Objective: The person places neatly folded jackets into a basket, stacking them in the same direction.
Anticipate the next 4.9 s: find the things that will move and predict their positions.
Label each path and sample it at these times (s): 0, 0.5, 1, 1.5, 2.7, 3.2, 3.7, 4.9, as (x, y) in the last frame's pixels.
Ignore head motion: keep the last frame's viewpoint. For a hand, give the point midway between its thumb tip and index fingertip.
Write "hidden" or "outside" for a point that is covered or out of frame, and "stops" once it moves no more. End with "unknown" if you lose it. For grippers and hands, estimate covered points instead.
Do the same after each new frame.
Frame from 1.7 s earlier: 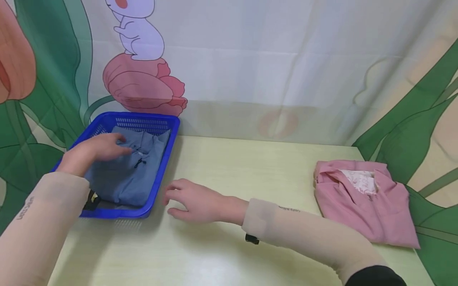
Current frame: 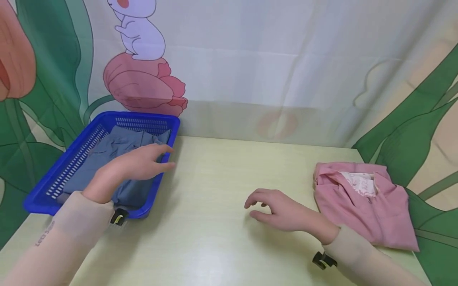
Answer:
folded pink jacket: (364, 204) (364, 204) (364, 204) (364, 205) (346, 206) (320, 205) (314, 204) (314, 205)
left hand: (176, 157) (185, 160) (195, 162) (199, 164) (197, 169) (197, 170) (198, 170) (214, 178)
right hand: (240, 203) (266, 182) (302, 167) (323, 170) (305, 181) (284, 182) (291, 167) (311, 178)

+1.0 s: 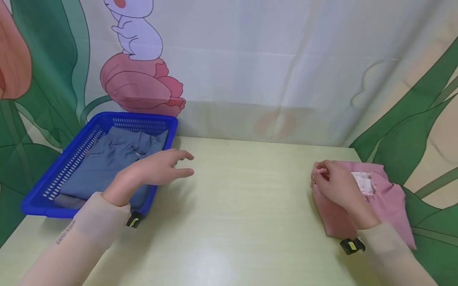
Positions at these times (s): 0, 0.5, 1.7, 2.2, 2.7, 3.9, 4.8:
folded pink jacket: (362, 203) (361, 204) (344, 205) (318, 204) (312, 203) (312, 204) (279, 202)
left hand: (193, 163) (197, 164) (195, 169) (196, 171) (197, 171) (213, 178) (219, 186)
right hand: (300, 167) (321, 169) (303, 181) (282, 182) (289, 167) (309, 178) (281, 178)

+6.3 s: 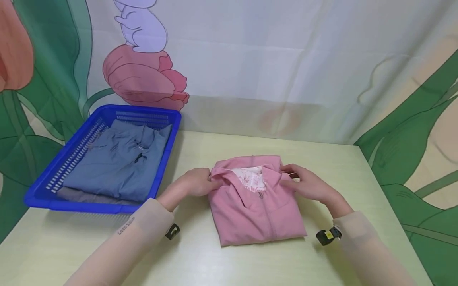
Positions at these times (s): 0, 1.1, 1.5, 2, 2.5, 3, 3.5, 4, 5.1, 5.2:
left hand: (212, 180) (210, 173) (212, 165) (222, 165) (221, 166) (217, 162) (217, 155) (223, 154) (213, 162) (213, 163)
right hand: (270, 172) (270, 186) stops

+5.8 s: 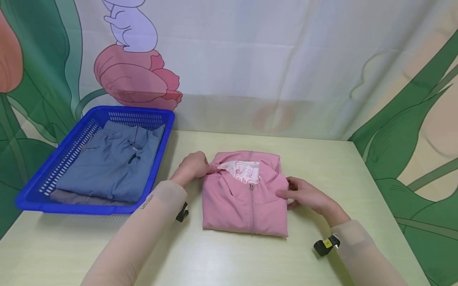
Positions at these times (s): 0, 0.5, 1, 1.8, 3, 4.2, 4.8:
left hand: (208, 168) (208, 167) (209, 165) (207, 178) (214, 179) (216, 178) (210, 173)
right hand: (267, 183) (266, 183) (266, 184) (268, 184) (267, 180) (267, 181) (264, 171)

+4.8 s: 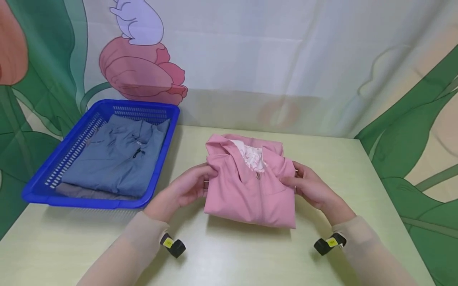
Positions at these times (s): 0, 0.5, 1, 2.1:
folded pink jacket: (250, 182) (243, 180) (235, 178) (202, 165)
left hand: (215, 169) (207, 167) (198, 165) (169, 153)
right hand: (269, 169) (265, 166) (260, 164) (236, 155)

